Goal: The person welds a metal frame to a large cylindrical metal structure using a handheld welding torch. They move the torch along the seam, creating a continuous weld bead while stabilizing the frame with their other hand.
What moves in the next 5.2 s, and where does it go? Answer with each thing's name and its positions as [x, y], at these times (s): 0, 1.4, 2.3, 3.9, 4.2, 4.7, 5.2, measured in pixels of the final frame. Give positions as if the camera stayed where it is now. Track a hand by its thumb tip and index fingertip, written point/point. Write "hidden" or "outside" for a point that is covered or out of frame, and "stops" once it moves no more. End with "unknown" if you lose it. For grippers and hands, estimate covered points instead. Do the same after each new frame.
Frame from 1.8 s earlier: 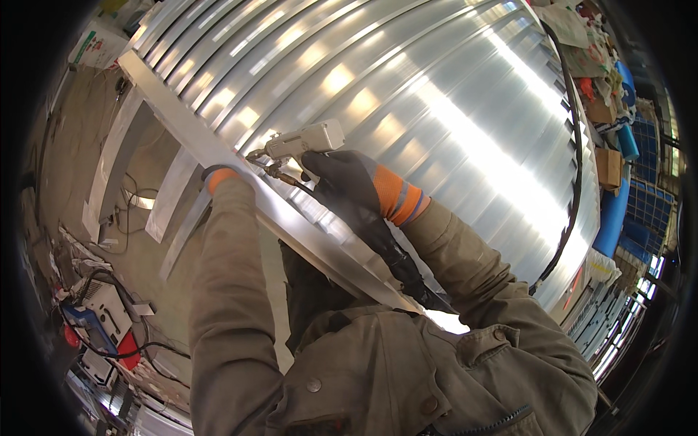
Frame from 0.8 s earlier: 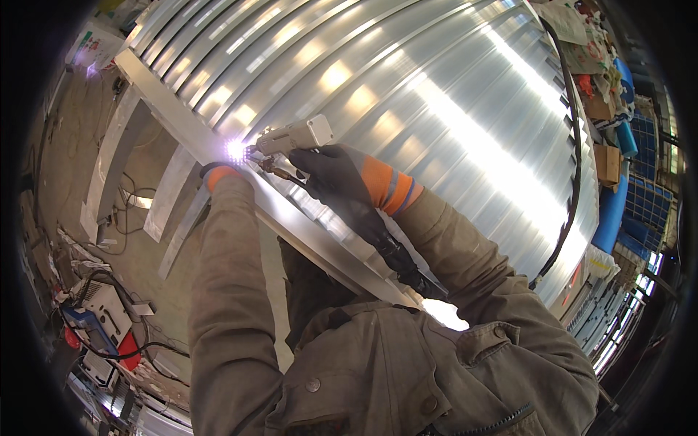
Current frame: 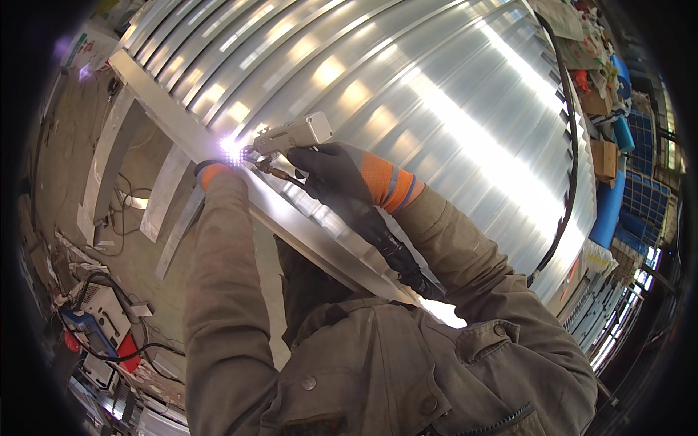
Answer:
gray handheld welding torch: [293, 137] [324, 157] [319, 161] [337, 172] [343, 176] [354, 188] [350, 188]
left hand: [218, 156]/[219, 159] [226, 169]/[219, 166] [229, 171]/[220, 171] [226, 171]/[217, 169] [225, 171]/[218, 170] [225, 174]/[212, 168] [220, 176]/[210, 173]
right hand: [291, 152]/[294, 175] [328, 174]/[324, 190] [318, 177]/[316, 195] [337, 187]/[332, 204] [346, 195]/[338, 207] [360, 207]/[353, 221] [352, 206]/[346, 219]

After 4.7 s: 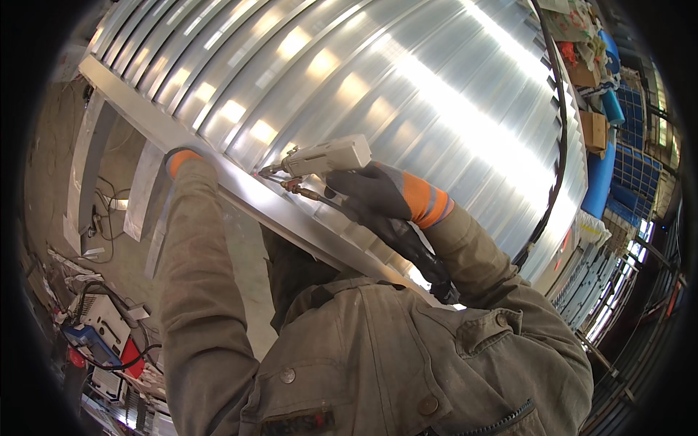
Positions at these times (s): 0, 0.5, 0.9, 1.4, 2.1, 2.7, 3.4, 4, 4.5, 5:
gray handheld welding torch: [325, 159] [321, 159] [323, 159] [329, 162] [338, 169] [345, 173] [355, 186] [356, 187] [361, 189] [369, 193]
right hand: [332, 178]/[328, 195] [322, 179]/[320, 194] [324, 179]/[319, 193] [334, 184]/[327, 196] [345, 193]/[333, 198] [353, 199]/[337, 199] [361, 210]/[351, 211] [362, 206]/[349, 215] [370, 208]/[352, 217] [373, 214]/[357, 218]

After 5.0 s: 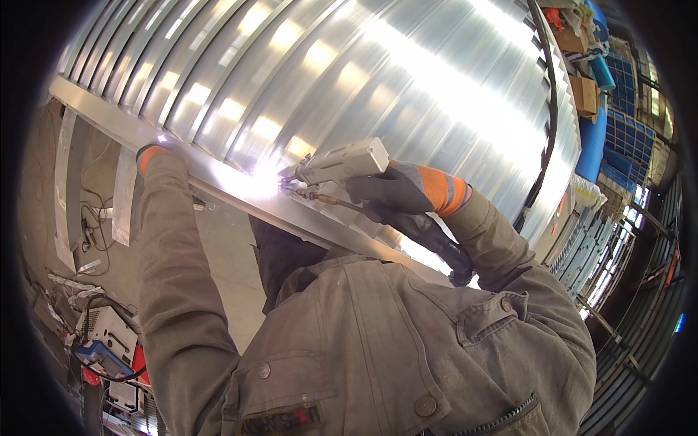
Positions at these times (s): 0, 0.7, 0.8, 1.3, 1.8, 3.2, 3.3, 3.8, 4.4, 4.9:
gray handheld welding torch: [344, 163] [352, 170] [354, 171] [373, 183] [363, 185] [372, 190] [374, 190] [382, 196] [390, 206] [384, 206]
right hand: [349, 185]/[335, 192] [358, 190]/[346, 195] [361, 194]/[349, 198] [382, 203]/[365, 201] [371, 208]/[361, 212] [380, 211]/[369, 218] [381, 212]/[371, 219] [387, 220]/[369, 218] [396, 227]/[396, 237] [391, 225]/[385, 231]

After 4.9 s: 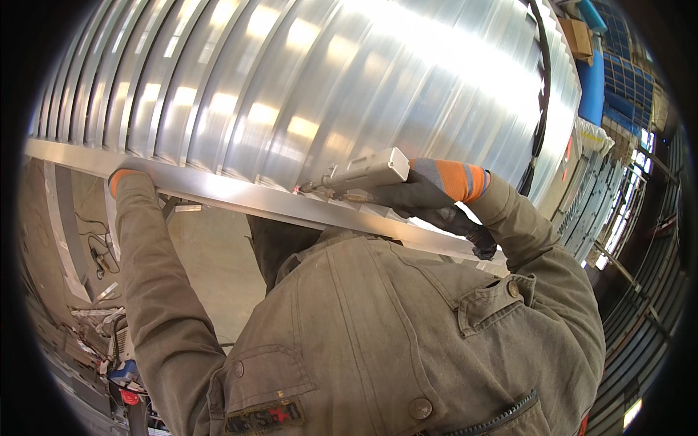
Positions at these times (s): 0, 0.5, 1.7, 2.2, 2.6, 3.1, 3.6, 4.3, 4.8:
gray handheld welding torch: [366, 173] [367, 172] [380, 178] [394, 185] [407, 191] [395, 184] [395, 178] [398, 176] [404, 177]
right hand: [375, 195]/[373, 200] [375, 196]/[369, 197] [389, 204]/[388, 208] [402, 214]/[387, 203] [414, 218]/[402, 211] [406, 207]/[398, 207] [404, 199]/[393, 201] [407, 196]/[391, 192] [414, 199]/[395, 195]

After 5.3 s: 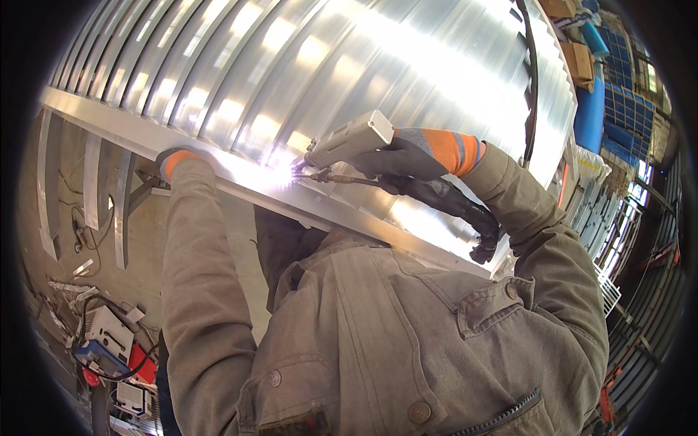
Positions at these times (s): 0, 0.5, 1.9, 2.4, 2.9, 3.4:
gray handheld welding torch: [351, 141] [376, 149] [392, 144] [392, 149] [384, 159] [392, 163]
left hand: [194, 166]/[188, 166] [193, 167]/[188, 168] [206, 145]/[196, 147] [203, 150]/[193, 151] [192, 161]/[182, 162] [189, 159]/[179, 161]
right hand: [361, 167]/[342, 167] [385, 174]/[371, 174] [406, 160]/[390, 157] [406, 166]/[392, 163] [395, 183]/[377, 186] [401, 188]/[379, 184]

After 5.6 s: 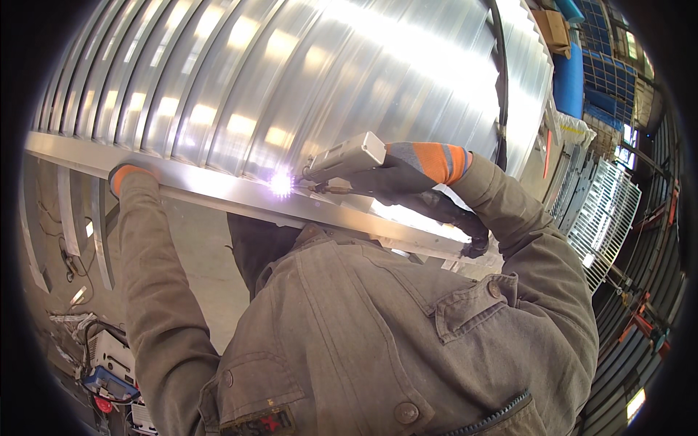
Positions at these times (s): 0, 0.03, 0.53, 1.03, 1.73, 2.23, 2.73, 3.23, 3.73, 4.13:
gray handheld welding torch: [346, 160] [345, 160] [358, 163] [364, 165] [377, 173] [400, 189] [388, 173] [390, 173] [384, 167] [403, 178]
left hand: [146, 169]/[136, 171] [146, 169]/[136, 171] [145, 168]/[134, 170] [145, 167]/[134, 169] [144, 163]/[131, 164] [170, 167]/[158, 162] [216, 192]/[207, 192] [220, 195]/[206, 184] [223, 190]/[206, 182] [222, 188]/[208, 182]
right hand: [355, 187]/[336, 184] [355, 187]/[336, 184] [368, 189]/[349, 187] [374, 191]/[361, 191] [385, 201]/[367, 194] [406, 214]/[394, 211] [398, 198]/[380, 197] [402, 190]/[378, 183] [398, 181]/[378, 176] [410, 198]/[378, 194]

